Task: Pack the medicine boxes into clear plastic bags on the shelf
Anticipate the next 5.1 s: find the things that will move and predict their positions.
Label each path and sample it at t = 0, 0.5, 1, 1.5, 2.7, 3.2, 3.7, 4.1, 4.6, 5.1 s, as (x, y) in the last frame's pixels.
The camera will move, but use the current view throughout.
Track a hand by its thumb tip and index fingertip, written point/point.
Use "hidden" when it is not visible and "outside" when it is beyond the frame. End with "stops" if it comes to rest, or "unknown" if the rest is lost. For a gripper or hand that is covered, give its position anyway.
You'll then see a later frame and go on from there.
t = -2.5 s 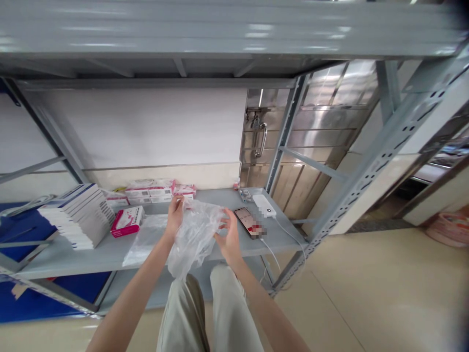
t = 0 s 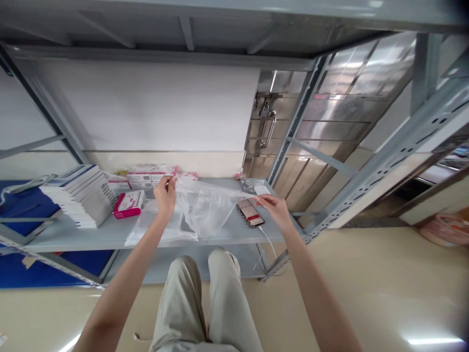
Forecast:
clear plastic bag: (206, 207) (205, 201) (200, 207) (203, 207) (203, 213) (211, 235) (159, 225) (164, 225) (163, 226) (162, 219)
left hand: (173, 178)/(175, 182) (181, 175)/(182, 180) (184, 197)/(182, 202) (200, 208)/(195, 219) (176, 200)/(184, 199) (165, 217)/(173, 224) (118, 241)/(124, 240) (127, 242)/(129, 245) (116, 236)/(117, 232) (185, 193)/(188, 189)
right hand: (256, 198)/(255, 200) (241, 195)/(239, 190) (210, 211)/(208, 213) (210, 214)/(207, 214) (237, 245)/(237, 246) (220, 219)/(219, 210) (176, 201)/(180, 201) (181, 203)/(180, 200) (183, 196)/(181, 195) (183, 178)/(179, 177)

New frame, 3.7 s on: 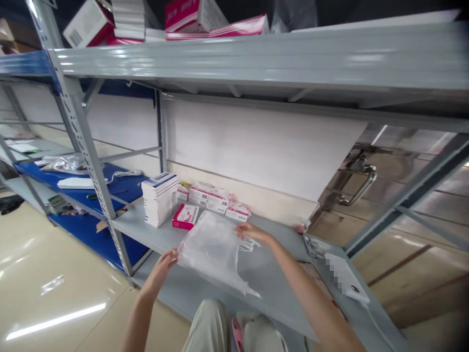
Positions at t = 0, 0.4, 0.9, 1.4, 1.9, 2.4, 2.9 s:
pink and white medicine box: (238, 211) (238, 211) (238, 211) (238, 207) (245, 214) (285, 257) (278, 284)
left hand: (175, 250)/(178, 250) (177, 252)/(176, 255) (172, 242)/(173, 238) (241, 226)/(245, 222) (245, 237)/(249, 235) (278, 237)/(280, 231) (278, 265)/(280, 259)
right hand: (235, 233)/(238, 234) (231, 232)/(230, 229) (235, 226)/(232, 223) (237, 206)/(233, 203) (249, 206)/(245, 204) (287, 240)/(282, 236) (286, 271)/(279, 266)

